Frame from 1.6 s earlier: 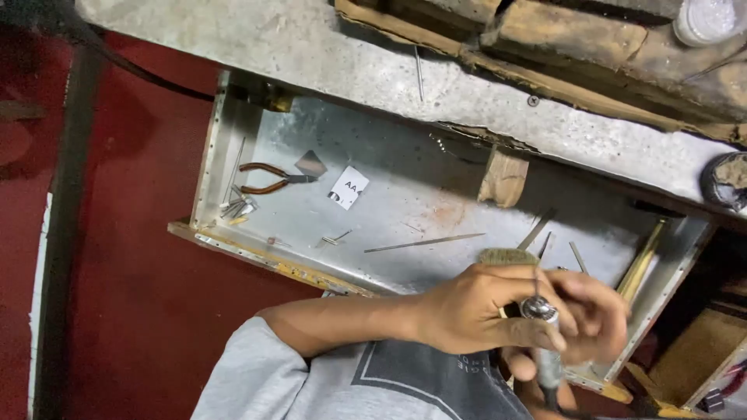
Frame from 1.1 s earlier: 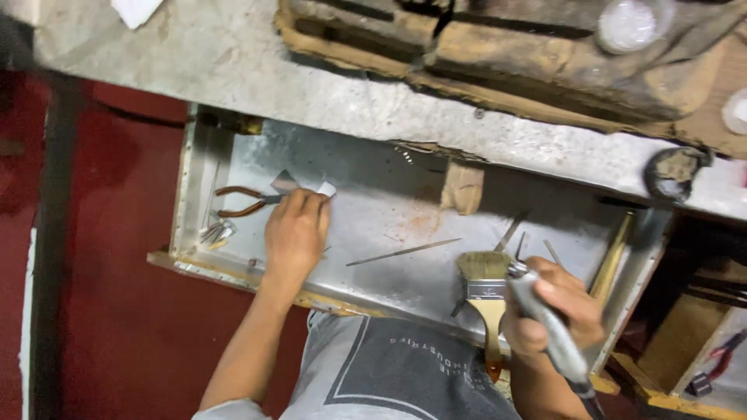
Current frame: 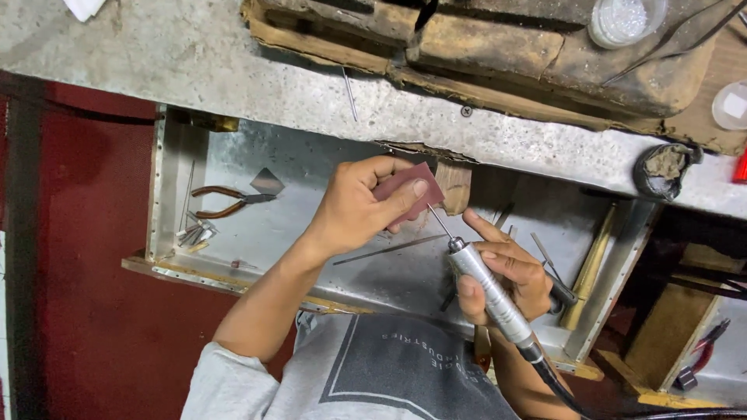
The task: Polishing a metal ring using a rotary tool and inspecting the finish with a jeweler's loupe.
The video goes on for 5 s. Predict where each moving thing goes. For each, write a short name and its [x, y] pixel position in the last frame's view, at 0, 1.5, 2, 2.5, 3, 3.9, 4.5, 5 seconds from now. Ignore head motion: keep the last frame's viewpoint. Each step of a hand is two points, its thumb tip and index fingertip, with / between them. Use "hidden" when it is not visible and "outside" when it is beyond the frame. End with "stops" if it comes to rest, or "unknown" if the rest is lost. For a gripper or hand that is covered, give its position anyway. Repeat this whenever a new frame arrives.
silver rotary tool handpiece: [490, 292] [487, 287] [492, 290] [491, 287] [490, 287] [507, 301] [464, 311] [497, 282]
red sandpaper piece with white backing: [413, 190] [411, 190] [411, 189] [412, 189] [411, 189] [390, 187] [284, 213] [284, 213]
left hand: [423, 187]/[426, 181] [425, 188]/[429, 180] [424, 186]/[428, 178] [424, 186]/[429, 178] [426, 187]/[429, 178] [395, 184]/[397, 175] [446, 290]/[479, 294] [500, 294]/[510, 283]
right hand: [463, 277]/[484, 260] [456, 274]/[478, 255] [464, 275]/[484, 256] [463, 274]/[482, 254] [462, 275]/[482, 255] [475, 284]/[492, 263] [466, 296]/[474, 282] [513, 326]/[519, 318]

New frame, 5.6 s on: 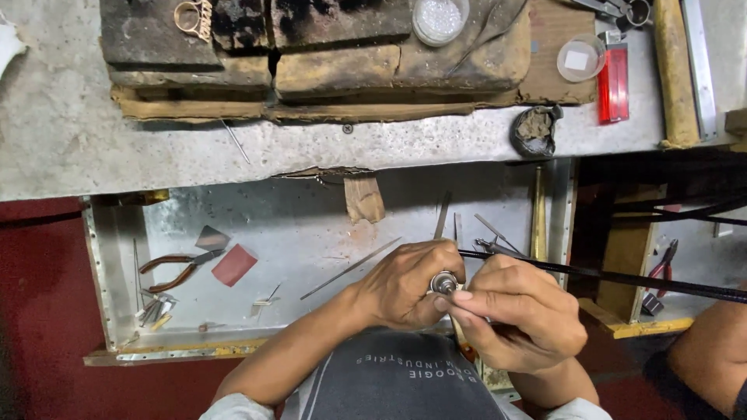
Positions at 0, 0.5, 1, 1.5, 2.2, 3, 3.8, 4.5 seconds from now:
silver rotary tool handpiece: [445, 286] [446, 286] [445, 286] [447, 286] [447, 284] [446, 283] [438, 270] [468, 281]
left hand: [449, 299]/[456, 277] [453, 298]/[456, 279] [452, 299]/[456, 280] [452, 297]/[457, 278] [458, 300]/[463, 278] [459, 301]/[455, 278] [442, 289]/[447, 253] [481, 297]/[478, 277]
right hand: [456, 306]/[462, 294] [459, 302]/[467, 293] [461, 303]/[470, 294] [461, 300]/[468, 291] [460, 299]/[464, 296] [463, 294]/[462, 286] [460, 304]/[457, 309] [486, 303]/[490, 288]

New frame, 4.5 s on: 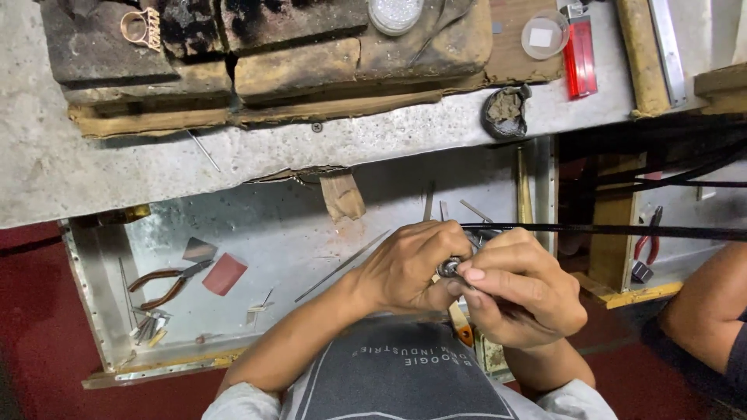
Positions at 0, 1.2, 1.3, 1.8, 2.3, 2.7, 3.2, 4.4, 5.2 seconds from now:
silver rotary tool handpiece: [451, 268] [445, 269] [445, 269] [446, 267] [443, 257] [473, 320] [486, 189] [439, 143] [420, 136]
left hand: [464, 283]/[461, 263] [461, 282]/[463, 263] [461, 281]/[462, 263] [466, 280]/[461, 260] [456, 275]/[467, 239] [445, 284]/[477, 280] [262, 315]/[251, 303] stops
right hand: [468, 289]/[471, 274] [461, 280]/[460, 273] [461, 278]/[460, 272] [463, 273]/[460, 267] [432, 332]/[425, 317] [489, 359]/[521, 313] [538, 263]/[470, 182] [488, 187]/[426, 133] [465, 170]/[411, 126]

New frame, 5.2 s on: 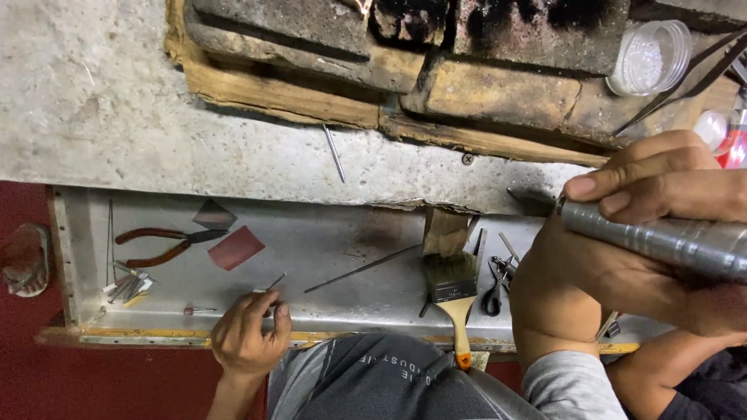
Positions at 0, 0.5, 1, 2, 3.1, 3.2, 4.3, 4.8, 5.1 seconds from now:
right hand: outside/[631, 214] outside/[620, 210] outside/[619, 201] outside/[611, 209] stops

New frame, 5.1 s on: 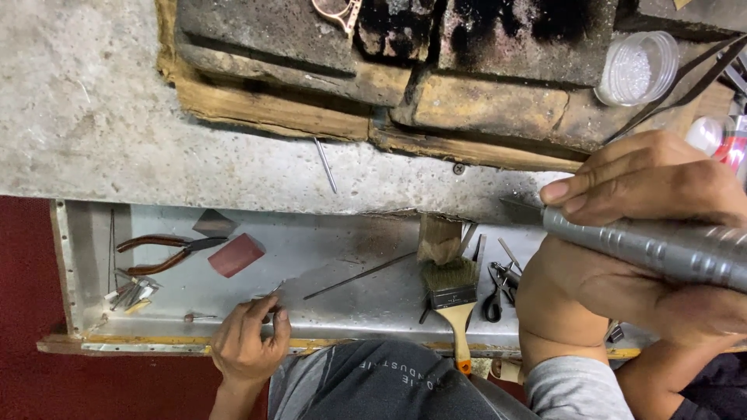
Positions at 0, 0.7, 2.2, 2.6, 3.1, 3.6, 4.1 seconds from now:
silver rotary tool handpiece: [648, 245] [651, 244] [649, 245] [658, 246] [663, 247] [663, 248] [668, 245]
right hand: [738, 328]/[595, 219] [741, 328]/[592, 220] [736, 331]/[590, 220] [741, 336]/[588, 227] [736, 338]/[589, 226] [732, 336]/[594, 227] outside/[591, 220]

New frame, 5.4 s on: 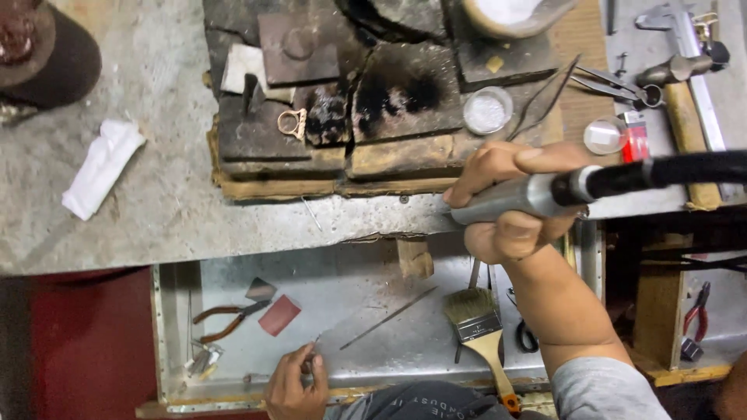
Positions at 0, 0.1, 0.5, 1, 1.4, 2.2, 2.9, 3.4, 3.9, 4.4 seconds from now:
silver rotary tool handpiece: [514, 199] [518, 202] [519, 199] [503, 197] [505, 202] [498, 190] [493, 196] [485, 194] [499, 202] [492, 194]
right hand: [525, 219]/[524, 169] [527, 218]/[526, 169] [531, 217]/[530, 167] [528, 222]/[526, 168] [524, 222]/[528, 169] [522, 214]/[522, 164] [516, 224]/[517, 167] [503, 218]/[508, 164] [521, 242]/[519, 165] [516, 232]/[513, 155]

